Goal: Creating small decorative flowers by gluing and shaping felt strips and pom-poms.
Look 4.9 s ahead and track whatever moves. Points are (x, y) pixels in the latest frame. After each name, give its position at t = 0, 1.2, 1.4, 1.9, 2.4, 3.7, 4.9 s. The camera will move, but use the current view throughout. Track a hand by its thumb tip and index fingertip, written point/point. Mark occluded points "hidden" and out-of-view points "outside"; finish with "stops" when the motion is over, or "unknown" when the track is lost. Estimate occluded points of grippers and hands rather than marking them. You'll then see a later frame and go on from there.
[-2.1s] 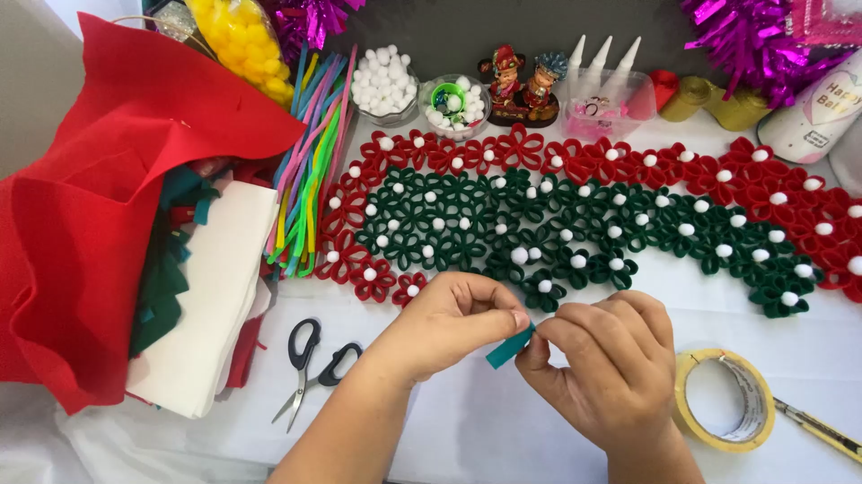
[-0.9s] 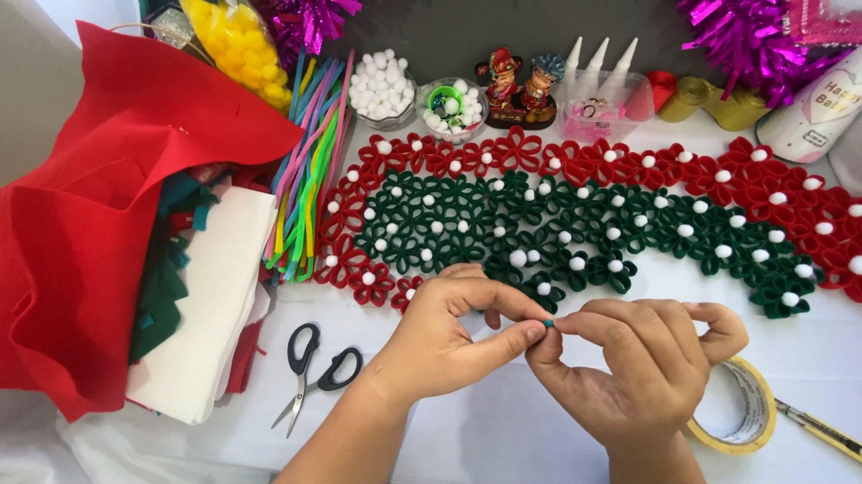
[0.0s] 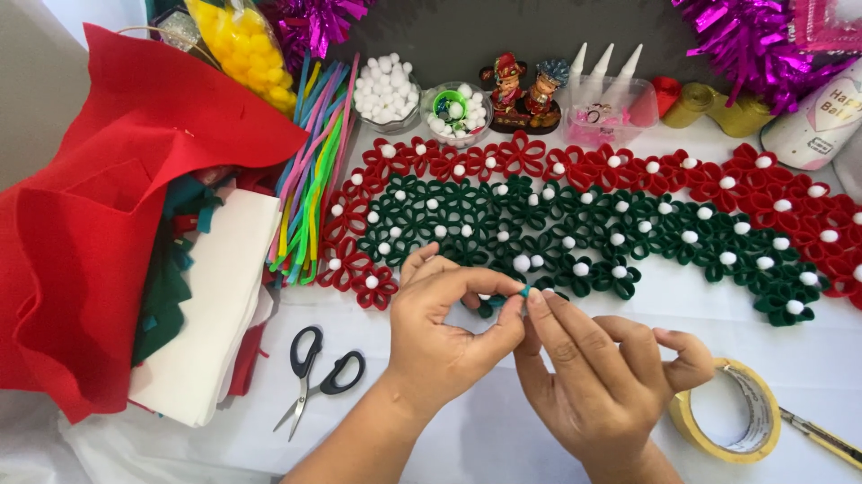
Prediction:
small teal felt strip: (525, 292) (556, 311) (563, 319) (535, 342) (543, 338) (535, 327) (540, 311)
left hand: (518, 310)/(513, 298) (547, 320)/(549, 312) (553, 328)/(556, 322) (539, 328)/(544, 320) (538, 331)/(544, 316) (531, 340)/(535, 270) (543, 332)/(551, 281)
right hand: (534, 309)/(530, 299) (557, 321)/(569, 318) (561, 323)/(582, 331) (554, 313)/(562, 337) (556, 330)/(563, 323) (542, 336)/(555, 327) (558, 329)/(566, 311)

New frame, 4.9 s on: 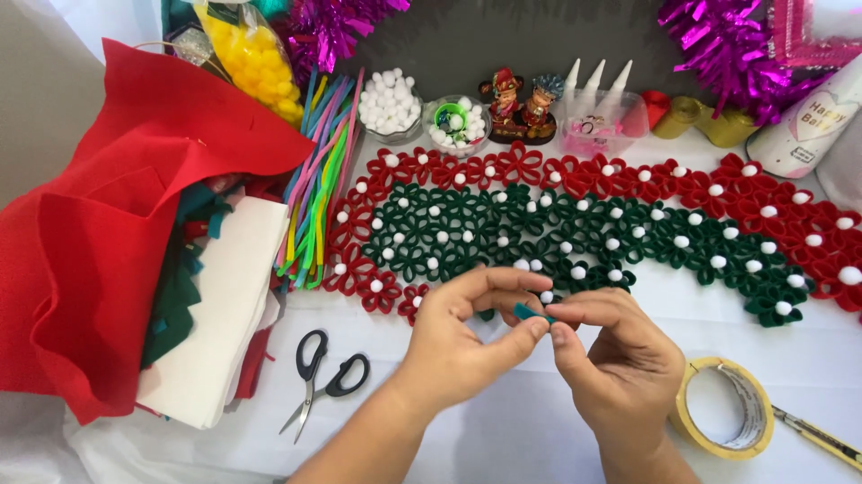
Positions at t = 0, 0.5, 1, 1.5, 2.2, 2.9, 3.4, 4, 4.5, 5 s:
small teal felt strip: (532, 315) (538, 318) (543, 316) (553, 328) (566, 344) (557, 346) (545, 312) (547, 319) (559, 328) (546, 313)
left hand: (535, 335)/(542, 285) (540, 334)/(544, 307) (531, 334)/(543, 296) (525, 343)/(558, 304) (525, 365)/(574, 350) (543, 351)/(564, 321) (531, 313)/(526, 298) (527, 328)/(521, 291) (540, 333)/(539, 276) (532, 321)/(515, 269)
right hand: (550, 332)/(557, 315) (546, 327)/(563, 312) (547, 333)/(565, 310) (551, 343)/(575, 308) (547, 363)/(600, 329) (541, 363)/(608, 331) (542, 328)/(554, 304) (543, 330)/(557, 318) (551, 338)/(570, 329) (543, 335)/(561, 316)

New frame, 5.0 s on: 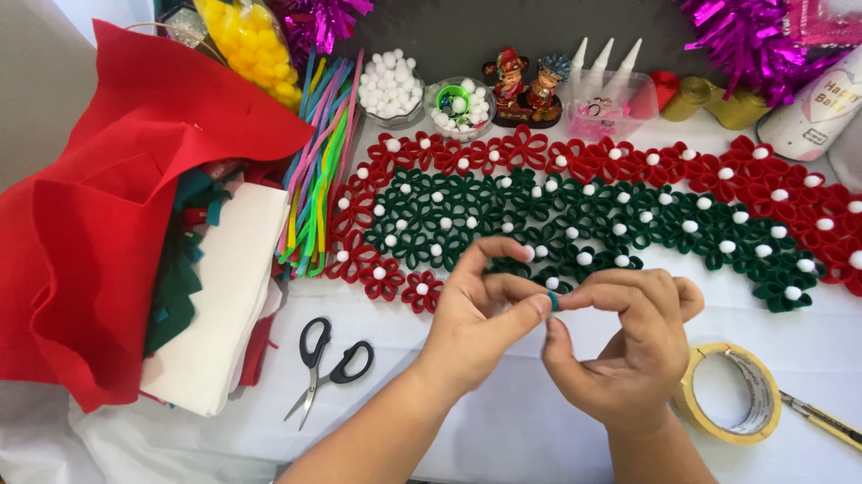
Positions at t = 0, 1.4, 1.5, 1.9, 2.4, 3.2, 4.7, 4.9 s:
small teal felt strip: (552, 300) (566, 342) (565, 341) (556, 317) (553, 321) (535, 296) (459, 252) (462, 255)
left hand: (538, 308)/(521, 254) (546, 345)/(559, 311) (543, 345)/(548, 331) (552, 335)/(549, 314) (557, 324)/(547, 315) (536, 287)/(522, 288) (335, 268)/(396, 267) (346, 266)/(404, 270)
right hand: (549, 322)/(568, 303) (551, 357)/(567, 334) (552, 353)/(568, 333) (559, 338)/(572, 313) (566, 344)/(563, 321) (540, 313)/(542, 296) (463, 259)/(468, 249) (468, 264)/(470, 252)

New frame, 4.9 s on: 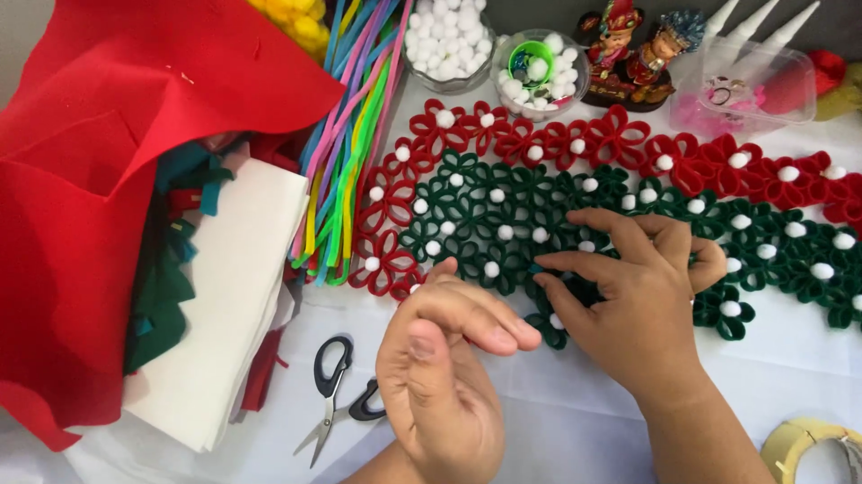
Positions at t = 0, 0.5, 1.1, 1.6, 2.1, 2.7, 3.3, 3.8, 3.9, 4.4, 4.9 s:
small teal felt strip: (536, 269) (548, 268) (684, 399) (678, 421) (690, 422) (680, 436) (668, 389) (680, 415) (683, 418) (678, 393) (679, 409)
left hand: (417, 325)/(498, 335) (454, 312)/(498, 321) (654, 407)/(664, 388) (663, 450)/(649, 432) (682, 426)/(666, 413) (672, 420)/(662, 397) (669, 398)/(658, 370) (671, 427)/(659, 361) (677, 435)/(664, 369) (664, 400)/(662, 379) (667, 415)/(664, 398)
right hand: (543, 280)/(548, 267) (558, 280)/(559, 265) (665, 402)/(697, 398) (658, 431)/(688, 418) (658, 427)/(698, 414) (648, 454)/(695, 440) (642, 406)/(681, 390) (668, 431)/(686, 413) (673, 430)/(680, 406) (645, 408)/(698, 373) (667, 429)/(695, 412)

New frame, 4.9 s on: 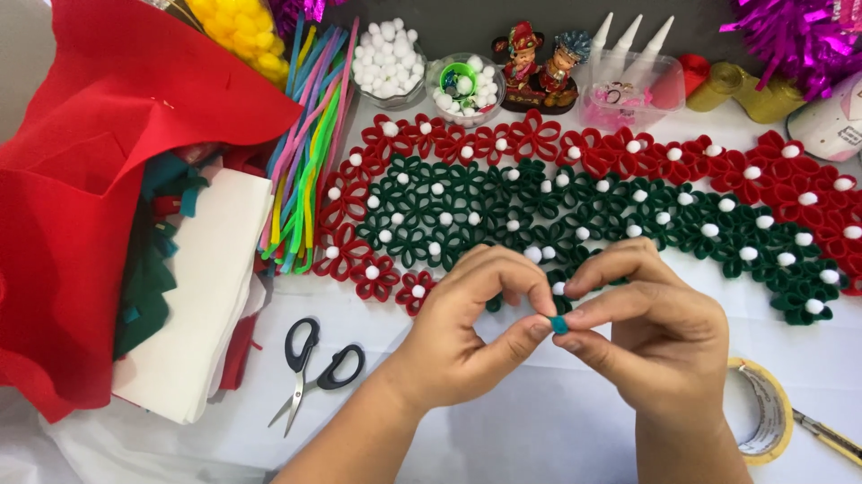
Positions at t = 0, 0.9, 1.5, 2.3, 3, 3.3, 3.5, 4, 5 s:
small teal felt strip: (559, 324) (541, 319) (552, 317) (539, 318) (550, 305) (541, 287) (541, 268) (550, 255) (534, 250)
small white glue bottle: (642, 65) (642, 65) (642, 65) (642, 65) (642, 65) (642, 65) (642, 65) (653, 64) (546, 299)
white pointed glue cap: (661, 32) (661, 32) (661, 32) (661, 32) (661, 32) (661, 32) (661, 32) (674, 26) (579, 276)
left hand: (547, 326)/(543, 313) (534, 311)/(544, 307) (528, 311)/(537, 310) (531, 309)/(528, 285) (532, 312)/(533, 274) (529, 296)/(516, 260) (528, 277)/(508, 253) (538, 268)/(513, 263) (525, 259)/(494, 234)
right hand: (559, 346)/(574, 327) (530, 321)/(554, 318) (548, 323)/(568, 315) (536, 321)/(551, 313) (548, 310)/(559, 301) (599, 277)/(622, 269) (729, 192)/(737, 171) (665, 39)/(678, 52) (546, 275)/(562, 305)

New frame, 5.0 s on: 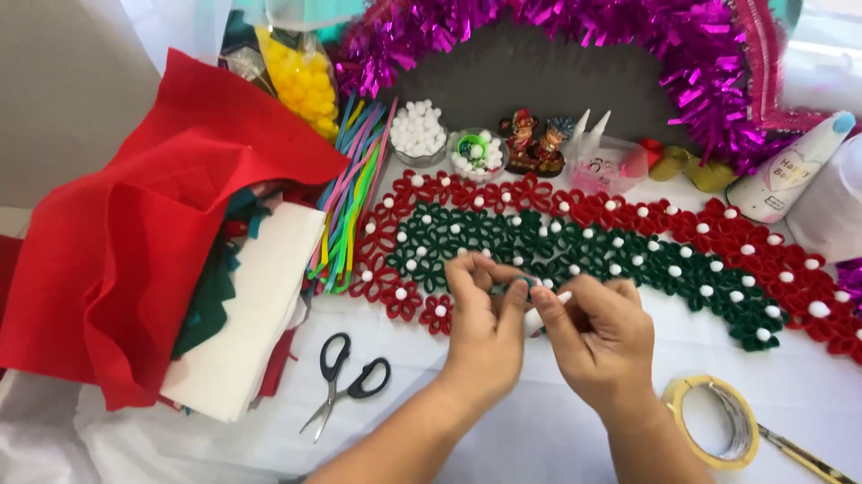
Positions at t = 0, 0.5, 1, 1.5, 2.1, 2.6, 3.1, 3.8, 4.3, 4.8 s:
small teal felt strip: (528, 282) (542, 308) (530, 308) (521, 329) (490, 297) (529, 310) (560, 351) (567, 362) (544, 344) (536, 343)
small white glue bottle: (539, 317) (545, 355) (528, 361) (524, 383) (508, 341) (600, 327) (618, 350) (628, 351) (606, 334) (602, 313)
white pointed glue cap: (563, 297) (595, 318) (622, 336) (574, 373) (572, 370) stops
left hand: (521, 289)/(497, 269) (536, 314)/(505, 296) (521, 314)/(490, 302) (514, 335)/(477, 319) (490, 311)/(448, 313) (515, 324)/(460, 312) (539, 352)/(494, 320) (540, 358)/(514, 318) (525, 349)/(481, 313) (516, 347)/(474, 314)
right hand: (538, 300)/(551, 323) (556, 335)/(572, 367) (620, 346)/(615, 350) (585, 391)/(571, 370) (501, 373)/(508, 336) (622, 357)/(605, 322) (546, 373)/(555, 335) (558, 384)/(566, 343) (621, 376)/(620, 328) (628, 339)/(610, 310)

